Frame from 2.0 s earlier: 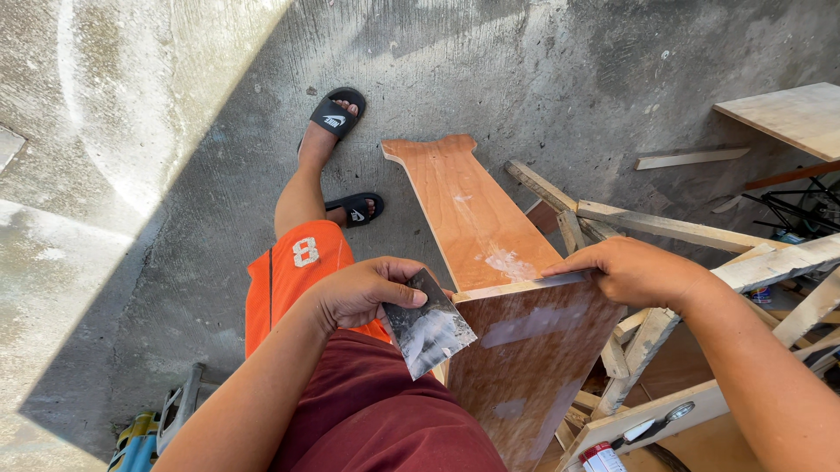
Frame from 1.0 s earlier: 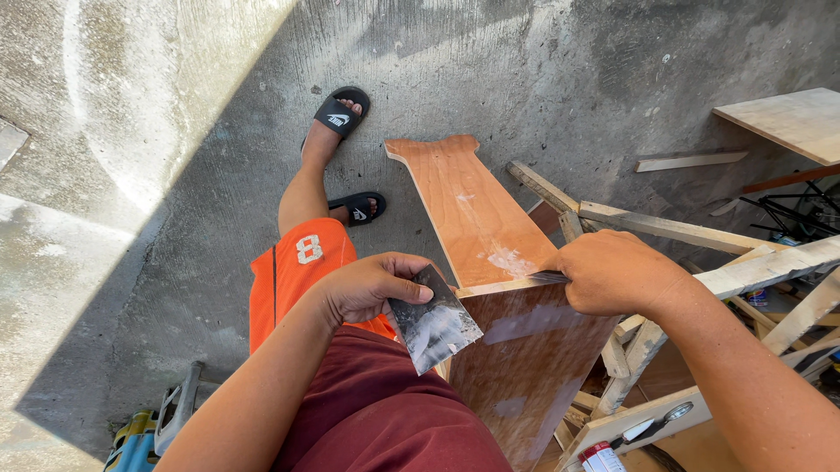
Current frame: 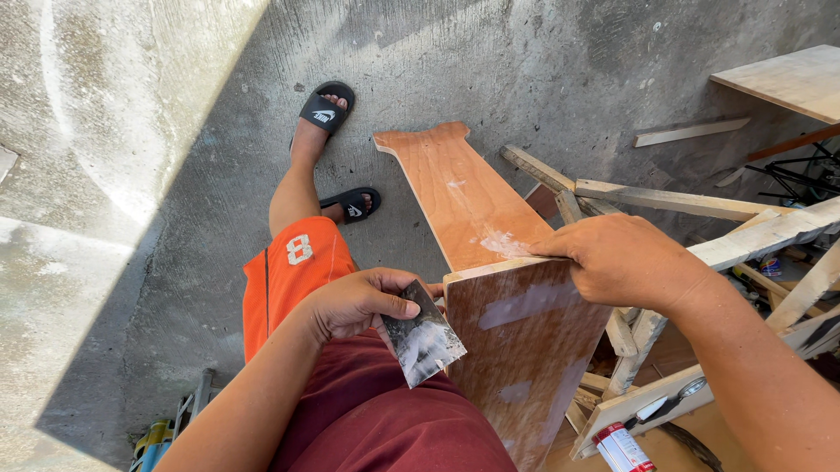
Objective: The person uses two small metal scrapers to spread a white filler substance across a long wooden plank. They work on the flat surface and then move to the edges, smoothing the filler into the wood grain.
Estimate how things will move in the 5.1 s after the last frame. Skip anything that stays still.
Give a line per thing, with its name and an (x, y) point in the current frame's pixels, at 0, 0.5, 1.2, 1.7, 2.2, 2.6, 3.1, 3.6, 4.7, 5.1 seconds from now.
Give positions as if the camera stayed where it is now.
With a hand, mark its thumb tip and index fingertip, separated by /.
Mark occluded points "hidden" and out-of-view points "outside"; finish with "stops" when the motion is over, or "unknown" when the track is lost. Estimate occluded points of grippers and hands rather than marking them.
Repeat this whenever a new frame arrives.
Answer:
small metal scraper: (551, 258) (545, 270) (561, 223) (494, 265) (533, 245) (510, 254) (511, 245) (554, 253) (536, 254) (509, 263)
right hand: (586, 264)/(525, 255) (595, 280)/(529, 266) (596, 235)/(565, 227) (526, 284)/(528, 291) (554, 257)/(515, 252) (529, 283)/(492, 248) (550, 252)/(492, 232) (583, 254)/(519, 258) (567, 260)/(558, 266) (532, 271)/(532, 283)

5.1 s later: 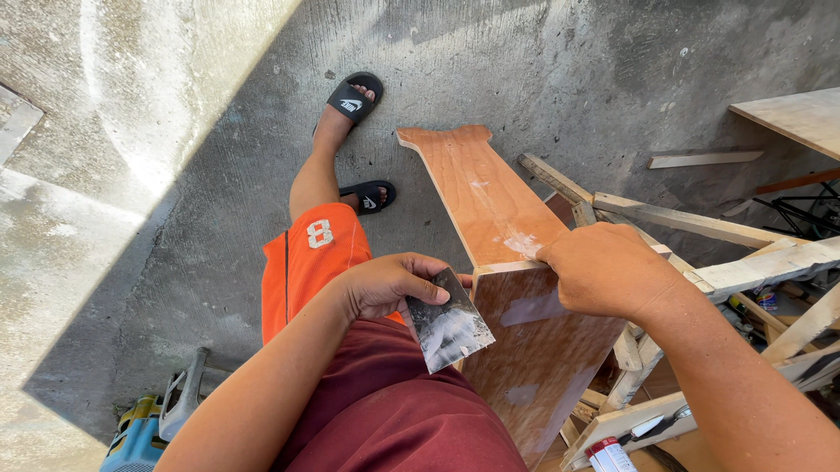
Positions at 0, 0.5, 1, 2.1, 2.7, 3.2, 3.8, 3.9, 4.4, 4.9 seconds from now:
small metal scraper: (446, 323) (438, 324) (437, 329) (434, 327) (457, 259) (481, 246) (475, 213) (488, 219) (551, 252) (605, 300)
small metal scraper: (543, 259) (508, 266) (480, 271) (525, 282) (535, 294) (527, 307) (603, 263) (612, 270) (583, 306) (688, 270)
left hand: (452, 301)/(465, 296) (440, 303)/(452, 298) (430, 312)/(451, 300) (426, 316)/(452, 299) (452, 239)/(462, 240) (468, 214)/(478, 222) (464, 195)/(481, 184) (479, 213)/(483, 193) (538, 246)/(535, 227) (578, 278)/(580, 247)
right hand: (569, 267)/(566, 280) (542, 275)/(533, 280) (513, 291)/(490, 273) (584, 303)/(526, 275) (543, 312)/(524, 275) (523, 306)/(505, 292) (586, 296)/(582, 259) (609, 292)/(627, 251) (578, 313)/(581, 313) (658, 285)/(679, 242)

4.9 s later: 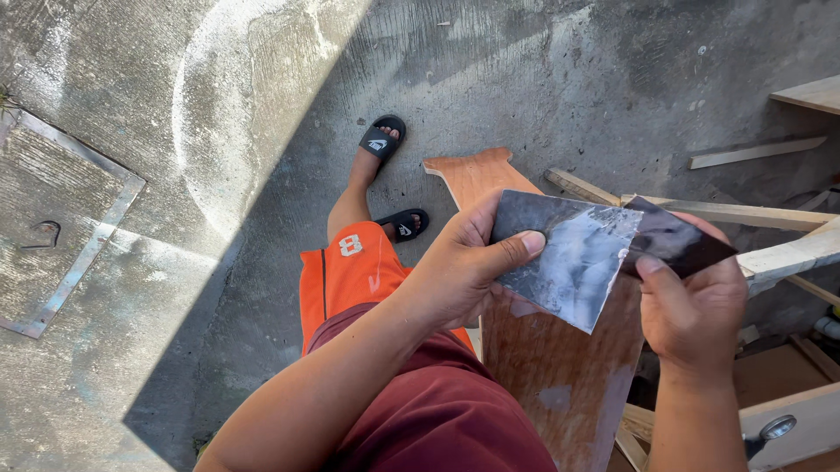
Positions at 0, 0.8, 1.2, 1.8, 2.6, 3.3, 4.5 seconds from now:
small metal scraper: (564, 256) (538, 244) (530, 235) (501, 171) (462, 301) (465, 309) (478, 315)
small metal scraper: (672, 240) (664, 247) (632, 249) (559, 264) (496, 235) (494, 258) (537, 278)
left hand: (536, 238)/(542, 218) (519, 231)/(515, 234) (514, 220)/(509, 224) (484, 170)/(494, 160) (445, 300)/(473, 295) (452, 308)/(471, 304) (470, 313)/(479, 309)
right hand: (647, 257)/(660, 216) (670, 245)/(689, 230) (632, 250)/(643, 238) (565, 268)/(557, 252) (512, 231)/(479, 236) (514, 256)/(484, 262) (588, 294)/(513, 274)

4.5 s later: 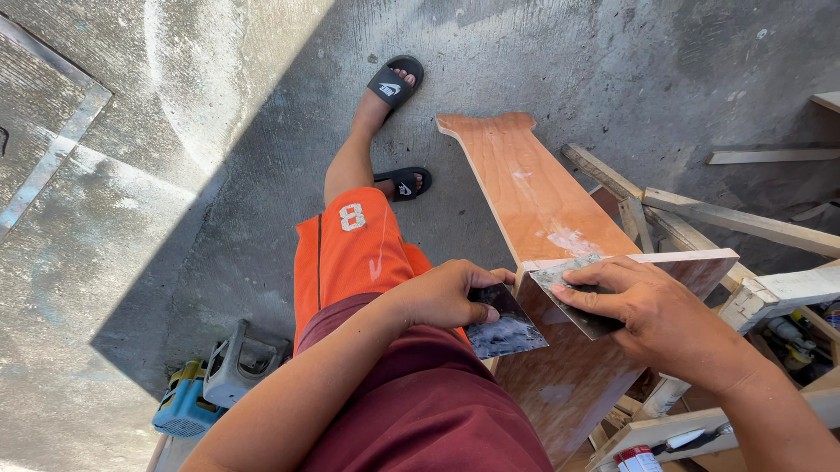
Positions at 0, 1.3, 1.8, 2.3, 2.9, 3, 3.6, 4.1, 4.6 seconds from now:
small metal scraper: (503, 324) (489, 316) (493, 318) (494, 320) (496, 320) (494, 320) (496, 320) (484, 303) (529, 185)
small metal scraper: (579, 296) (557, 248) (561, 240) (577, 248) (589, 239) (572, 241) (559, 248) (712, 216) (730, 298)
left hand: (494, 319)/(504, 317) (480, 313)/(492, 312) (485, 315)/(494, 311) (485, 316)/(494, 312) (486, 316)/(492, 313) (483, 315)/(493, 311) (484, 317)/(496, 311) (475, 301)/(490, 293) (520, 174)/(520, 161)
right hand: (631, 322)/(555, 290) (586, 241)/(531, 260) (567, 240)/(538, 250) (576, 266)/(553, 260) (592, 237)/(562, 249) (580, 235)/(550, 249) (563, 258)/(543, 254) (716, 228)/(692, 216) (719, 311)/(737, 285)

